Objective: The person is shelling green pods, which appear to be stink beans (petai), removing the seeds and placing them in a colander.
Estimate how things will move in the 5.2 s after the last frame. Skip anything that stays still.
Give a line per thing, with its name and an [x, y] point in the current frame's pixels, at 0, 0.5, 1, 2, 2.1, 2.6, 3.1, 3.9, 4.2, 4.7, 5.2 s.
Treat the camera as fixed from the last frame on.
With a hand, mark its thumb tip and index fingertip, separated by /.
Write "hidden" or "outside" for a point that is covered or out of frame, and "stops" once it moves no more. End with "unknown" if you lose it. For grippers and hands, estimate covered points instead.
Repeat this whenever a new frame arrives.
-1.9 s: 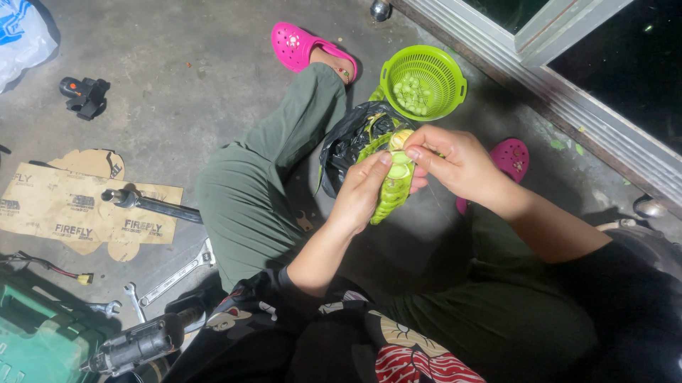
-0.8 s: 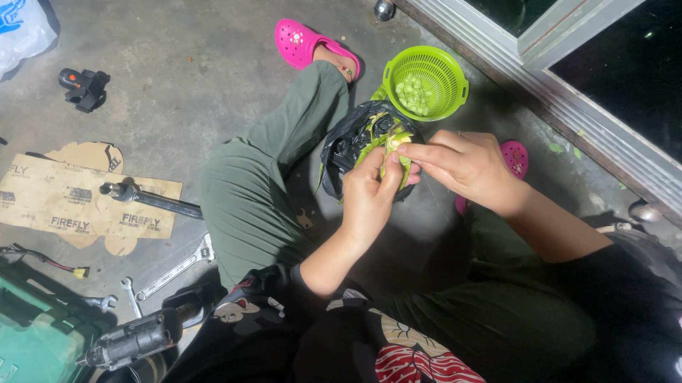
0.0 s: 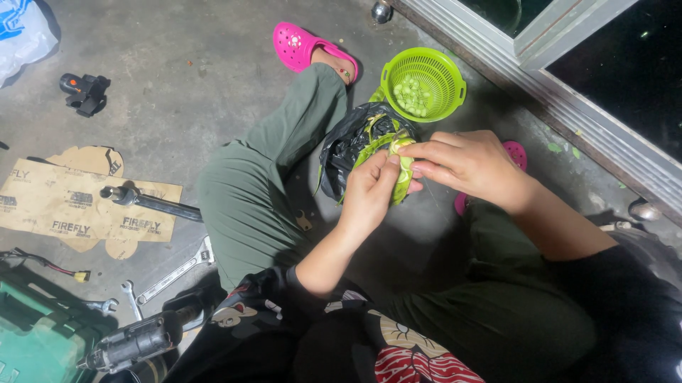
long green petai pod: [403, 170] [400, 172] [399, 164] [403, 174] [403, 170] [400, 173] [409, 163] [404, 164] [407, 165] [399, 166] [407, 156]
handful of shelled green beans: hidden hidden [443, 154] [438, 154] [439, 155] [441, 155] [440, 154] [451, 157] [459, 146] [445, 154] hidden
left hand: [393, 157]/[411, 161] [395, 164]/[410, 157] [393, 154]/[389, 148] [395, 145]/[396, 137] [394, 146]/[384, 134] [394, 144]/[388, 136] [400, 149]/[397, 144] [399, 151]/[398, 148] [402, 158]/[408, 141] [393, 152]/[373, 125] [410, 166]/[407, 156]
right hand: [417, 172]/[405, 153] [418, 174]/[399, 150] [411, 157]/[415, 139] [413, 159]/[414, 155] [414, 158]/[413, 154] [415, 160]/[414, 157] [417, 158]/[420, 151] [417, 159]/[421, 136] [428, 148]/[433, 133] [410, 151]/[414, 150] [421, 149]/[416, 149]

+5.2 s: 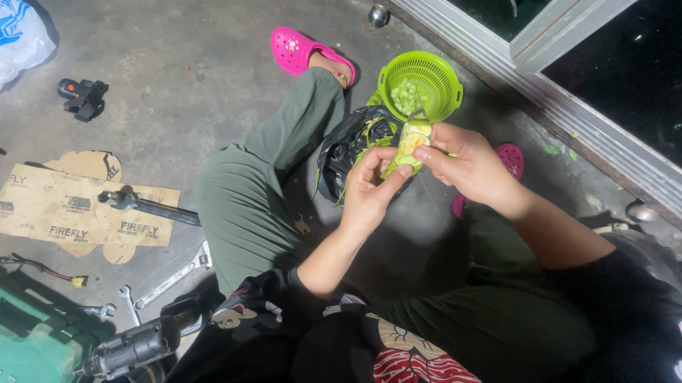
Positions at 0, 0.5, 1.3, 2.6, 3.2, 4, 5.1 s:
right hand: [418, 152]/[414, 152] [422, 158]/[414, 165] [422, 155]/[417, 146] [419, 157]/[416, 158] [415, 157]/[414, 144] [414, 162]/[422, 140] [416, 155]/[435, 132]

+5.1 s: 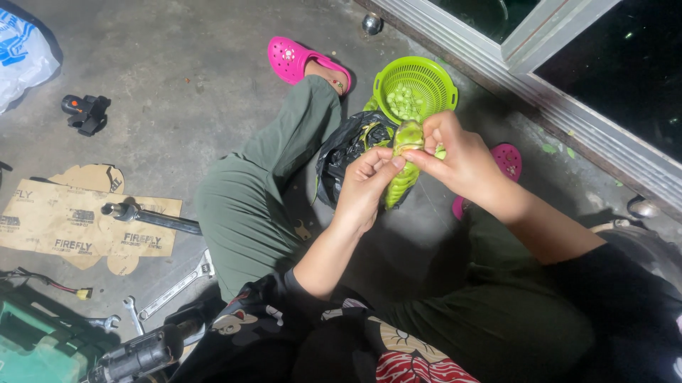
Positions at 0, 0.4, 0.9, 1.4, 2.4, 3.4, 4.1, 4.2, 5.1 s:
long green petai pod: [405, 168] [393, 162] [397, 168] [394, 168] [398, 176] [405, 166] [397, 165] [400, 162] [404, 153]
left hand: [399, 159]/[404, 156] [384, 152]/[384, 147] [388, 162]/[381, 157] [378, 152]/[377, 151] [390, 155]/[380, 124] [400, 164]/[394, 147] [392, 163]/[388, 155] [393, 161]/[389, 151] [408, 165]/[403, 158]
right hand: [409, 157]/[427, 134] [401, 170]/[400, 152] [419, 177]/[408, 171] [439, 142]/[446, 129] [407, 174]/[408, 159] [412, 153]/[418, 143] [407, 163]/[404, 153] [416, 152]/[411, 146] [413, 150]/[410, 147]

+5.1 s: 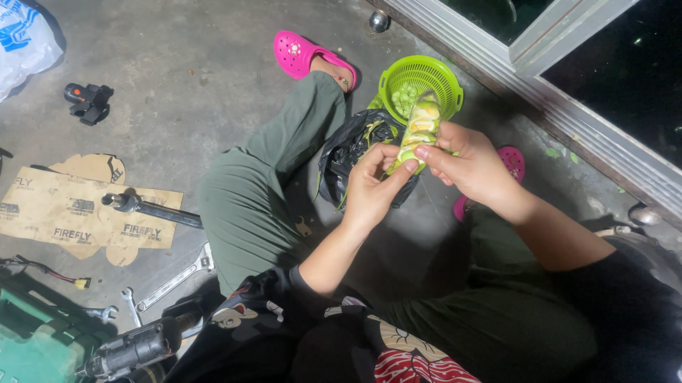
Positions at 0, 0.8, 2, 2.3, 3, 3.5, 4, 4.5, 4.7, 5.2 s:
long green petai pod: [410, 152] [406, 145] [385, 164] [397, 166] [398, 153] [398, 154] [403, 160] [374, 157] [375, 156] [384, 139]
handful of shelled green beans: [454, 154] [451, 149] [454, 153] [450, 151] [440, 162] [439, 163] [443, 159] [475, 89] [474, 75] hidden
left hand: [414, 164]/[409, 157] [405, 161]/[403, 155] [372, 149]/[386, 139] [393, 155]/[404, 139] [385, 147]/[404, 154] [397, 159]/[404, 166] [400, 161]/[405, 173] [359, 135]/[379, 135] [360, 142]/[380, 131] [377, 129]/[390, 122]
right hand: [420, 150]/[417, 147] [427, 155]/[440, 142] [457, 123]/[450, 131] [425, 152]/[420, 143] [414, 161]/[407, 141] [412, 166]/[409, 149] [417, 159]/[416, 150] [482, 65]/[476, 69] [486, 51]/[479, 55] [482, 62]/[478, 37]

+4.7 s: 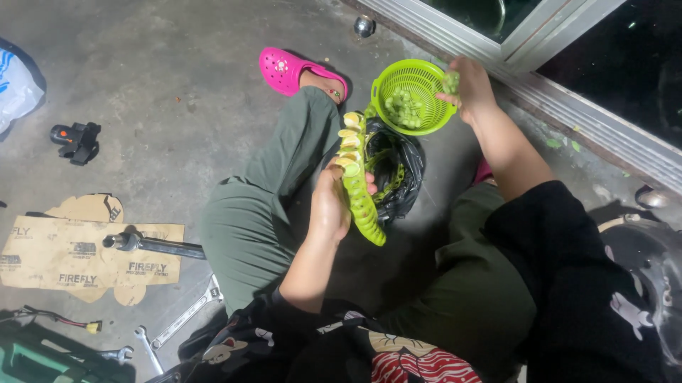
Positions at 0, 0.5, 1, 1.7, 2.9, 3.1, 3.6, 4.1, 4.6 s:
long green petai pod: [356, 181] [363, 163] [372, 172] [356, 170] [369, 181] [364, 193] [372, 191] [367, 188] [363, 180]
left hand: [339, 169]/[359, 156] [355, 155]/[368, 145] [363, 158]/[373, 148] [348, 167]/[353, 161] [357, 177]/[366, 172] [347, 179]/[359, 161] [365, 185]/[374, 162] [359, 178]/[372, 176] [350, 181]/[370, 175]
right hand: [459, 59]/[453, 63] [457, 67]/[451, 44] [455, 65]/[449, 41] [376, 171]/[354, 164] [387, 189]/[387, 176] [395, 177]/[400, 164] [409, 168]/[406, 163] [378, 196]/[366, 183] [376, 183]/[367, 167]

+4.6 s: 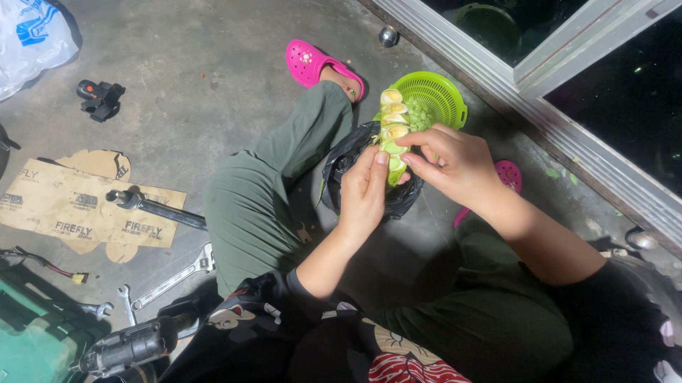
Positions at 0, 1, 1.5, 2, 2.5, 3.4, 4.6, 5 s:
long green petai pod: [394, 154] [394, 152] [391, 161] [400, 156] [404, 156] [388, 173] [406, 162] [402, 163]
handful of shelled green beans: hidden [432, 140] [430, 165] [437, 164] [442, 170] [454, 165] [443, 156] [434, 149]
left hand: [383, 153]/[401, 152] [380, 147]/[396, 154] [383, 156]/[385, 149] [391, 160]/[378, 135] [395, 169]/[380, 138] [373, 144]/[367, 126] [398, 162]/[397, 153] [395, 157]/[392, 153]
right hand: [407, 160]/[402, 141] [432, 135]/[429, 138] [401, 168]/[393, 154] [405, 161]/[401, 141] [409, 172]/[407, 147] [444, 138]/[442, 136] [419, 159]/[417, 160] [408, 164]/[414, 148]

